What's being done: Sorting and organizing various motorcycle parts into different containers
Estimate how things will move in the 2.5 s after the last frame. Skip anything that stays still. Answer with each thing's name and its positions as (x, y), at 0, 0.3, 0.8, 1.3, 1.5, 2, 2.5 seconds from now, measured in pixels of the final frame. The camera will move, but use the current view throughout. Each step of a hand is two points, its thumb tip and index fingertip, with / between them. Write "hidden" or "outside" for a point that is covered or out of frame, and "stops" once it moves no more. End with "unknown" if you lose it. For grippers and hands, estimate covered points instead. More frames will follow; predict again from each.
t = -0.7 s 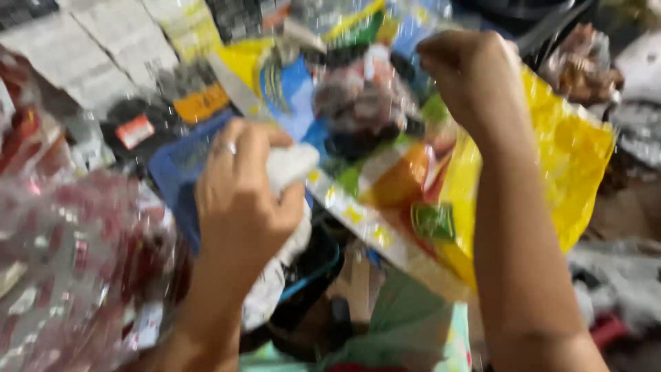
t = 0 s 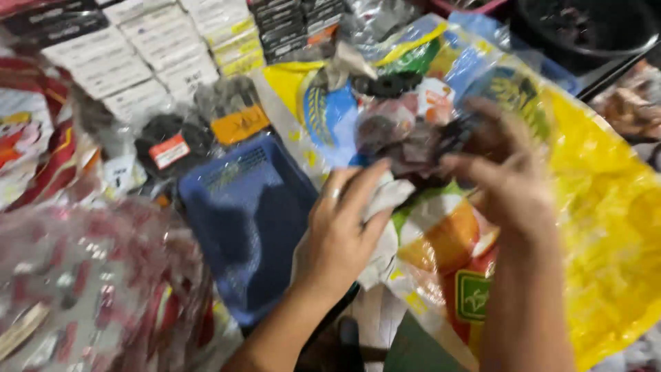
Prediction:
white cleaning cloth: (380, 225) (359, 241) (415, 213) (400, 214) (389, 221) (402, 216) (365, 234)
small black sprocket: (454, 139) (430, 202) (405, 189) (387, 183) (388, 190) (391, 208) (394, 227)
left hand: (384, 218)/(382, 171) (361, 217)/(326, 200) (403, 227)/(418, 204) (393, 232)/(397, 191) (376, 224)/(384, 188) (389, 228)/(401, 190) (399, 239)/(378, 179)
right hand: (451, 171)/(463, 114) (454, 221)/(426, 171) (439, 208)/(426, 192) (422, 213)/(404, 177) (414, 216)/(396, 183) (415, 209)/(401, 181) (408, 229)/(408, 213)

